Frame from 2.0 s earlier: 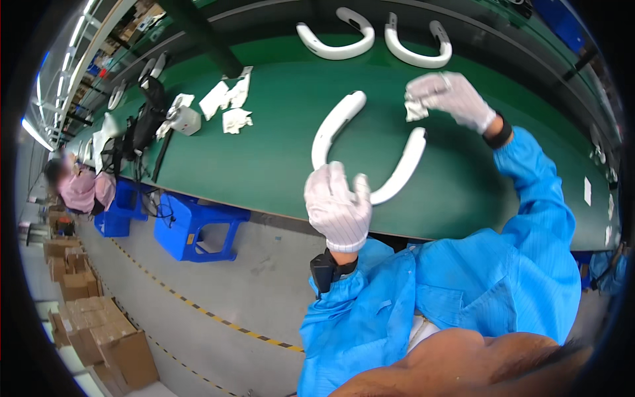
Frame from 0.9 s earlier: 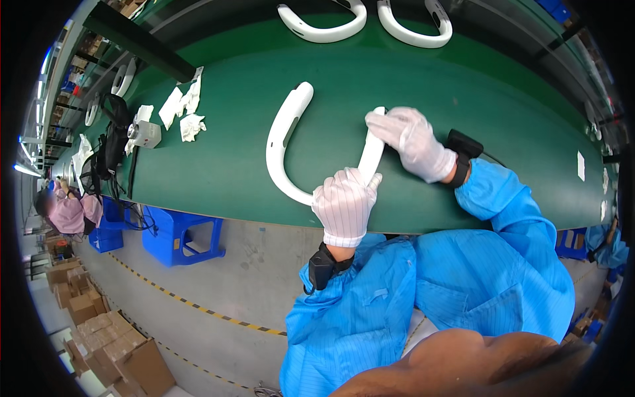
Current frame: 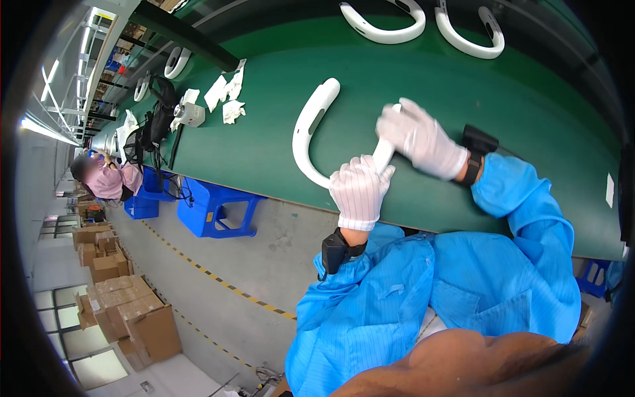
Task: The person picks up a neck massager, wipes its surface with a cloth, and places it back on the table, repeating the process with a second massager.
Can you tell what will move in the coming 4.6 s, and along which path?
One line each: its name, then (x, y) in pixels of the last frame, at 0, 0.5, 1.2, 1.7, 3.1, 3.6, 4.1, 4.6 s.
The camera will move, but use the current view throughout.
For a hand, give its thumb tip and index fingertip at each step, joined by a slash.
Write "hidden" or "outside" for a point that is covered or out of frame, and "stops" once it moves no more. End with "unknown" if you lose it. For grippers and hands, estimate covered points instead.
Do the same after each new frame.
white U-shaped neck massager: (333, 184) (359, 187) (460, 162) (557, 159) outside outside stops
white U-shaped neck massager: (393, 37) (393, 37) (393, 37) (393, 37) (393, 37) (504, 63) (485, 57) (376, 126)
small white wiping cloth: (387, 129) (406, 98) (436, 71) (440, 72) hidden hidden hidden hidden
left hand: (391, 168)/(365, 168) (375, 162)/(358, 152) (294, 108)/(302, 94) (309, 60)/(344, 52) (306, 64)/(317, 60) (379, 56)/(364, 38) (446, 38)/(444, 47) (353, 67)/(358, 72)
right hand: (399, 142)/(385, 130) (411, 99)/(395, 84) (446, 34)/(413, 44) (432, 38)/(416, 58) (326, 29)/(325, 31) (489, 62)/(499, 57) (491, 51)/(497, 39) (438, 145)/(430, 119)

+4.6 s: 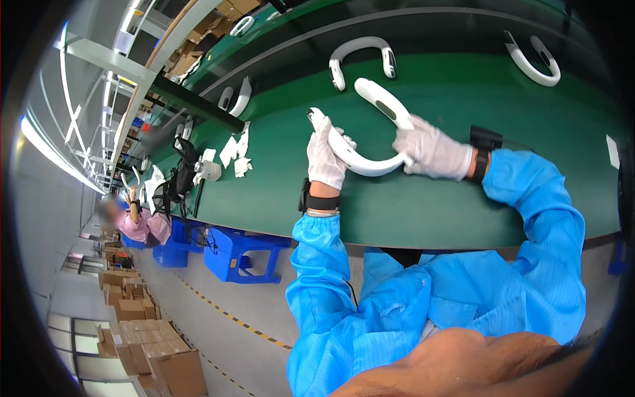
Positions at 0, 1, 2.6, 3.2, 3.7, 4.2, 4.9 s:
white U-shaped neck massager: (374, 168) (381, 135) (419, 125) (417, 123) (420, 119) (395, 129) (415, 126)
left hand: (322, 120)/(329, 122) (346, 120)/(317, 97) (376, 133)/(355, 100) (378, 124)/(347, 101) (379, 122)/(339, 97) (397, 143)/(375, 132) (402, 144)/(389, 121)
right hand: (409, 169)/(396, 148) (393, 142)/(386, 127) (404, 135)/(412, 132) (373, 190)/(370, 149) (406, 59)/(370, 93) (382, 113)/(376, 92) (385, 111)/(374, 88)

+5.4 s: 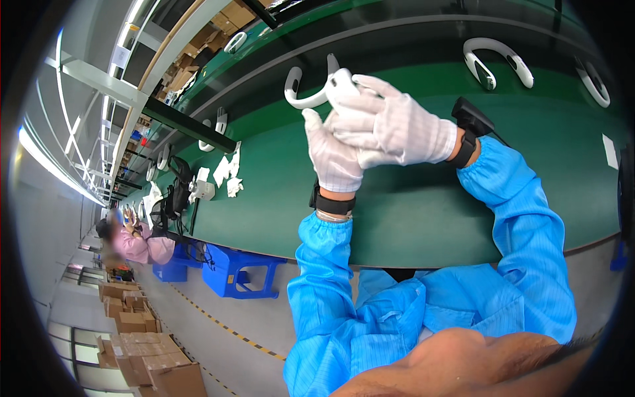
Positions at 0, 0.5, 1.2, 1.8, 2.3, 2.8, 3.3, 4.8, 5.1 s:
white U-shaped neck massager: (342, 124) (293, 142) (353, 181) (321, 166) (338, 159) (357, 184) (364, 94) (501, 28) (509, 36)
white U-shaped neck massager: (209, 147) (209, 147) (209, 147) (209, 147) (209, 147) (209, 147) (209, 147) (254, 128) (268, 121)
small white wiping cloth: hidden (361, 107) (375, 75) (382, 75) (380, 136) (377, 173) (376, 135) (393, 181) (393, 181)
left hand: (303, 111)/(345, 88) (268, 139)/(280, 126) (319, 127)/(315, 120) (330, 126)/(349, 120) (331, 131)/(341, 124) (331, 135)/(334, 133) (380, 146)/(370, 117) (274, 107)/(266, 98) (290, 109)/(279, 106)
right hand: (362, 150)/(344, 131) (372, 115)/(364, 101) (397, 53)/(375, 57) (393, 64)/(375, 46) (364, 160)/(343, 140) (403, 173)/(403, 152) (386, 129)/(391, 125) (481, 56)/(486, 56) (491, 63)/(496, 65)

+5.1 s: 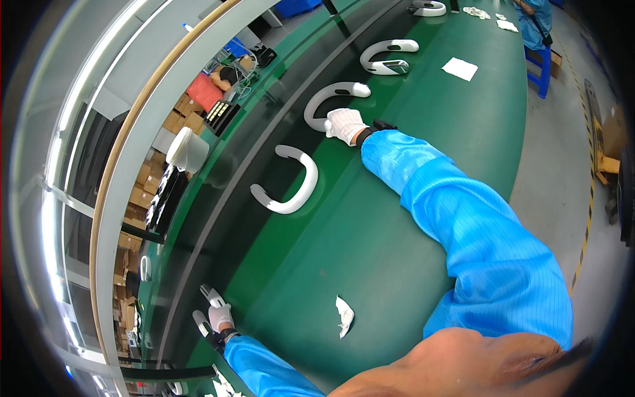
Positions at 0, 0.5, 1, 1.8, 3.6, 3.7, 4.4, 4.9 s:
white U-shaped neck massager: (316, 100) (304, 143) (304, 143) (304, 143) hidden hidden hidden hidden
white U-shaped neck massager: (219, 332) (221, 342) (276, 385) (281, 376) (269, 373) (267, 373) (268, 374) (250, 388)
small white wiping cloth: (344, 316) (344, 316) (315, 316) hidden hidden hidden (244, 286) hidden
left hand: (227, 307)/(217, 310) (212, 318)/(199, 321) (281, 342)/(268, 348) (270, 328)/(246, 334) (261, 334)/(266, 333) (261, 332)/(265, 331) (258, 347)/(261, 338) (236, 365)/(243, 350)
right hand: (330, 129)/(335, 125) (295, 189)/(290, 183) (323, 316)/(318, 319) (323, 322)/(292, 314) (293, 298)/(272, 287) (283, 285)/(268, 272) (242, 293)/(225, 285) (281, 346)/(282, 341)

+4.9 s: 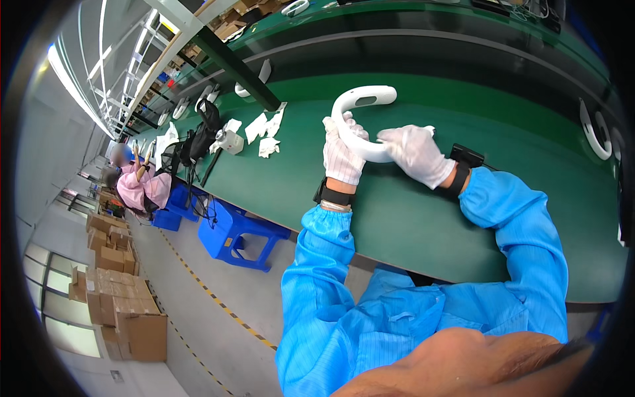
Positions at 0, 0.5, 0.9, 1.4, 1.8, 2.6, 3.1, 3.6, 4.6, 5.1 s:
white U-shaped neck massager: (347, 135) (362, 121) (394, 144) (437, 191) (412, 174) (423, 178) (410, 174) (426, 167) (516, 73) (516, 73)
small white wiping cloth: hidden hidden hidden (453, 92) (461, 85) hidden hidden hidden (494, 99) (435, 118)
left hand: (323, 116)/(346, 114) (357, 124)/(378, 107) (379, 158)/(412, 130) (430, 208)/(437, 174) (413, 159)/(396, 135) (384, 163)/(372, 131) (375, 140)/(361, 133) (393, 140)/(379, 119) (417, 170)/(418, 163) (441, 170)/(438, 163)
right hand: (386, 145)/(387, 144) (374, 149)/(362, 140) (399, 161)/(388, 151) (456, 87)/(446, 84) (470, 75)/(457, 69) (383, 189)/(378, 158) (435, 185)/(433, 159) (466, 143)/(470, 145) (501, 103)/(494, 86) (439, 117)/(429, 105)

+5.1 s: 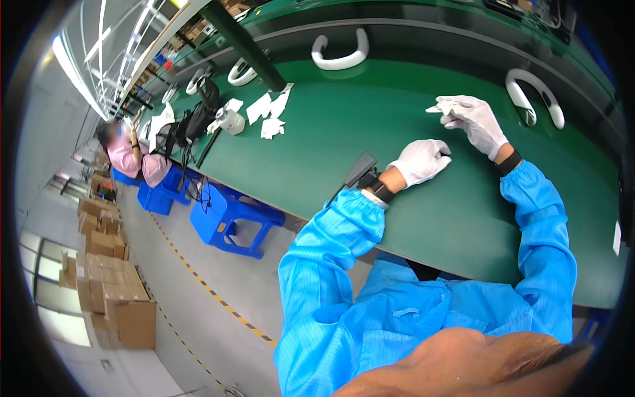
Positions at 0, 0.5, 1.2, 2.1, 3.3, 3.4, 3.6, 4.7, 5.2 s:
white U-shaped neck massager: (239, 80) (239, 80) (239, 80) (239, 80) (290, 72) (297, 70) (288, 76) (398, 151) (379, 163)
small white wiping cloth: (444, 109) (237, 99) (213, 127) (217, 117) (426, 90) (427, 89) (419, 95) (390, 60) (367, 172)
left hand: (447, 161)/(443, 154) (449, 154)/(450, 136) (451, 166)/(451, 158) (440, 157)/(441, 149) (325, 69)/(316, 63) (331, 68)/(322, 62) (319, 75)/(305, 71) (400, 155)/(399, 143) (315, 130)/(357, 114)
right hand: (449, 108)/(439, 96) (243, 97)/(237, 95) (215, 133)/(221, 129) (216, 126)/(219, 123) (430, 86)/(413, 75) (434, 88)/(416, 76) (426, 90)/(406, 82) (391, 85)/(379, 68) (383, 193)/(363, 180)

